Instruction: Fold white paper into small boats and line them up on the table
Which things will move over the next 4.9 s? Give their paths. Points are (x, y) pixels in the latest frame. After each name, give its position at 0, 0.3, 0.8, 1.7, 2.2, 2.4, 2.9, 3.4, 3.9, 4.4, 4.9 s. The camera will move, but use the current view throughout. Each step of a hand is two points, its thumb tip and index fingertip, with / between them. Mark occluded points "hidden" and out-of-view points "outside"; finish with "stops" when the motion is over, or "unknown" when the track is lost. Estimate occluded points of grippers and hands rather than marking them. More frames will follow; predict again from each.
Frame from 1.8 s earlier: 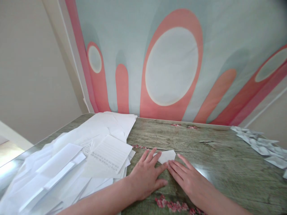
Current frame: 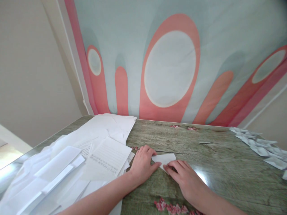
left hand: (158, 164)/(156, 156) (158, 164)/(156, 157) (159, 163)/(156, 156) (161, 164)/(162, 159) (161, 164)/(165, 161) (162, 164)/(165, 162) (164, 164)/(164, 163) (162, 166)/(165, 162) (167, 171)/(166, 163) (168, 172)/(166, 162) (167, 175)/(165, 161)
right hand: (174, 175)/(164, 168) (171, 169)/(163, 165) (171, 167)/(165, 167) (170, 168)/(168, 156) (170, 169)/(168, 160) (170, 169)/(167, 160) (170, 169)/(167, 161) (170, 169)/(166, 161) (173, 167)/(172, 160) (175, 165)/(172, 157) (172, 168)/(166, 161)

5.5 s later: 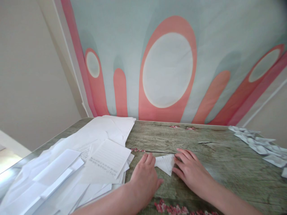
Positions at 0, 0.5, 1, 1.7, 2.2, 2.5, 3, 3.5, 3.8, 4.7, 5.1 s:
folded white paper: (166, 163) (165, 164) (166, 166) (166, 171) (169, 161) stops
left hand: (162, 181)/(154, 167) (157, 162)/(153, 157) (157, 170)/(153, 161) (158, 175)/(155, 166) (162, 161)/(164, 162) (161, 167)/(165, 167) (165, 168)/(163, 170) (161, 163)/(161, 166) (162, 164)/(163, 161) (180, 198)/(171, 164) (182, 197)/(171, 164)
right hand: (174, 166)/(173, 162) (175, 162)/(174, 163) (174, 163)/(172, 158) (173, 168)/(170, 160) (178, 163)/(175, 161) (176, 165)/(173, 167) (174, 167)/(174, 170) (174, 162)/(175, 167) stops

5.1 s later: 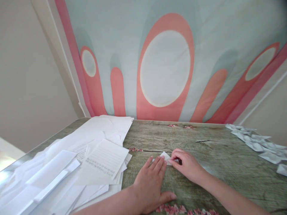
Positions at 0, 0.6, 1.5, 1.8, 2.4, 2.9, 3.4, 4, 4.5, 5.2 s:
left hand: (179, 197)/(169, 163) (180, 198)/(171, 164) (175, 187)/(168, 161) (175, 188)/(168, 162) (174, 184)/(168, 160) (171, 179)/(162, 160) (164, 174)/(155, 162) (160, 173)/(154, 161) (159, 161)/(154, 156) (158, 162)/(157, 158)
right hand: (171, 161)/(174, 164) (172, 161)/(172, 161) (173, 166)/(167, 162) (180, 162)/(175, 162) (172, 165)/(167, 161) (173, 164)/(167, 161) (174, 165)/(167, 161) (179, 163)/(174, 163) (177, 161)/(173, 160) (174, 162)/(171, 156)

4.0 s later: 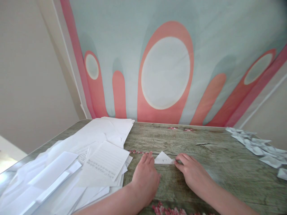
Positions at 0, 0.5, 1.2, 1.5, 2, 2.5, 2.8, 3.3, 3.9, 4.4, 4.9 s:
folded white paper: (163, 159) (164, 159) (166, 160) (165, 162) (166, 162) (165, 158) (165, 160) (165, 162) (166, 163) (166, 152) (167, 152)
left hand: (160, 175)/(155, 164) (159, 164)/(155, 158) (159, 164)/(157, 161) (160, 166)/(161, 164) (159, 163)/(163, 163) (160, 161)/(162, 162) (161, 163)/(164, 163) (159, 163)/(164, 164) (159, 163)/(164, 165) (156, 154)/(155, 152) (156, 152)/(156, 153)
right hand: (179, 166)/(175, 166) (178, 164)/(174, 163) (174, 164)/(171, 159) (174, 165)/(170, 163) (175, 165)/(177, 159) (181, 164)/(175, 162) (180, 164)/(174, 160) (179, 165)/(174, 162) (179, 164)/(173, 163) (178, 156)/(177, 158) (178, 156)/(177, 157)

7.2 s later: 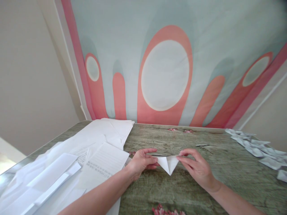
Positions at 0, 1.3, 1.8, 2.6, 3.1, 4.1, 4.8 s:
folded white paper: (169, 164) (168, 156) (168, 156) (166, 162) (166, 164) (163, 162) (161, 162)
left hand: (159, 160)/(157, 152) (156, 158)/(161, 157) (160, 159)/(162, 162) (158, 163)/(167, 161) (158, 165)/(166, 164) (163, 166)/(160, 171) (165, 167)/(167, 167)
right hand: (183, 160)/(177, 158) (180, 161)/(177, 160) (179, 159)/(178, 160) (178, 165)/(174, 164) (178, 167)/(174, 164) (174, 167)/(173, 164) (177, 170)/(171, 165)

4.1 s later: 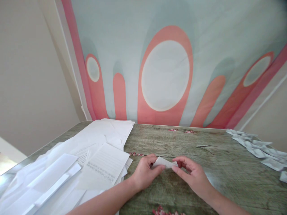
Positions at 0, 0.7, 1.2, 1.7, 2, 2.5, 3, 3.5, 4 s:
folded white paper: (163, 163) (162, 162) (162, 164) (162, 164) (162, 164) (162, 165) (167, 154) stops
left hand: (164, 167)/(161, 172) (166, 168)/(167, 168) (166, 169)/(164, 172) (166, 167)/(163, 171) (166, 168)/(163, 173) (167, 169)/(163, 173) (160, 156)/(158, 155) (159, 155)/(155, 153) (159, 156)/(158, 157)
right hand: (175, 168)/(173, 164) (178, 171)/(172, 166) (176, 167)/(177, 176) (175, 165)/(177, 177) (175, 167)/(177, 175) (174, 168)/(174, 175) (177, 159)/(177, 164) stops

